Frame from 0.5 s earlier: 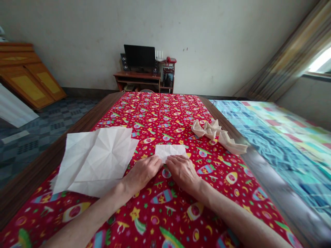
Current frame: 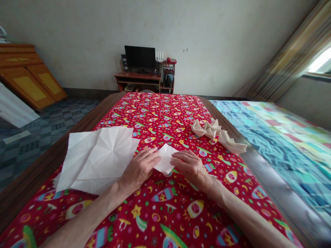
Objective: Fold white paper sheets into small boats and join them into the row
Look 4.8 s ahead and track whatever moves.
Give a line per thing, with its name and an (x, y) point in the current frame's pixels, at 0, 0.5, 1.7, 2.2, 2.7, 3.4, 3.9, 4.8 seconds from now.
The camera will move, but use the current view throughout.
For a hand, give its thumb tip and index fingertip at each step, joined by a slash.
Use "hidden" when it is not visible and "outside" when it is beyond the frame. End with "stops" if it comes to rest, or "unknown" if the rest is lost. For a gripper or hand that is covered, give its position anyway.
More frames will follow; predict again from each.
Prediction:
small folded white paper sheet: (166, 159) (171, 166) (170, 160) (170, 159) (170, 157) (171, 160) (170, 160) (182, 142)
left hand: (154, 164)/(163, 159) (156, 173)/(166, 173) (161, 160)/(160, 153) (173, 177)/(179, 164) (174, 178)/(178, 163) (169, 172)/(170, 158) (162, 185)/(168, 170) (153, 162)/(163, 152)
right hand: (176, 166)/(171, 164) (186, 170)/(181, 171) (182, 161)/(185, 166) (181, 160)/(184, 165) (177, 185)/(171, 166) (177, 170)/(174, 157) (181, 186)/(178, 168) (194, 149)/(195, 154)

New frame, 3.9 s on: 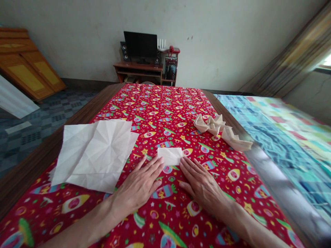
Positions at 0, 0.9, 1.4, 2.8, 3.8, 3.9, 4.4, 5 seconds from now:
small folded white paper sheet: (170, 156) (184, 138) (172, 156) stops
left hand: (161, 182)/(168, 167) (152, 158)/(163, 148) (167, 173)/(174, 167) (164, 164)/(161, 167) (164, 164)/(161, 167) (164, 164)/(161, 166) (164, 163)/(162, 163) (169, 173)/(177, 167)
right hand: (181, 183)/(178, 164) (196, 146)/(197, 151) (177, 171)/(176, 174) (182, 183)/(174, 172) (182, 181)/(175, 171) (182, 181)/(175, 171) (180, 179)/(175, 172) (180, 176)/(180, 178)

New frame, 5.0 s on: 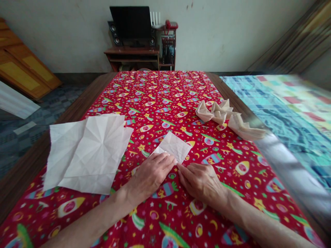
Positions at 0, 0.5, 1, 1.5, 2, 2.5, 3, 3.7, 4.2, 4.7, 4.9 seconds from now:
small folded white paper sheet: (172, 150) (171, 151) (170, 152) (170, 153) (180, 156) (178, 156) (175, 155) (172, 151) stops
left hand: (170, 169)/(177, 163) (161, 178)/(176, 164) (147, 178)/(158, 166) (151, 176)/(161, 168) (165, 160)/(172, 157) (161, 167)/(172, 160) (158, 168)/(172, 160) (159, 170)/(172, 160) (160, 176)/(175, 163) (161, 179)/(176, 168) (161, 179)/(176, 168)
right hand: (181, 173)/(181, 173) (181, 172)/(179, 171) (181, 172)/(180, 171) (183, 146)/(182, 135) (189, 158)/(191, 137) (198, 164)/(192, 149) (188, 170)/(182, 169) (178, 153)/(182, 158) (177, 154)/(182, 157) (177, 153)/(183, 156) (178, 151)/(183, 153)

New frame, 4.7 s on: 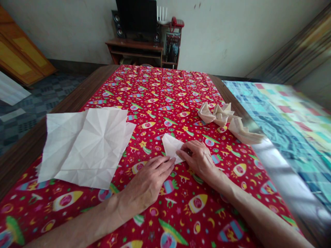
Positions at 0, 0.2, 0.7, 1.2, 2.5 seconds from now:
small folded white paper sheet: (173, 148) (173, 148) (177, 148) (178, 150) (179, 151)
left hand: (162, 177)/(177, 166) (162, 176)/(178, 166) (164, 175)/(178, 166) (161, 175)/(178, 165) (162, 165)/(177, 159)
right hand: (179, 152)/(184, 155) (180, 149)/(184, 152) (180, 185)/(174, 165) (195, 179)/(185, 164) (178, 188)/(166, 178)

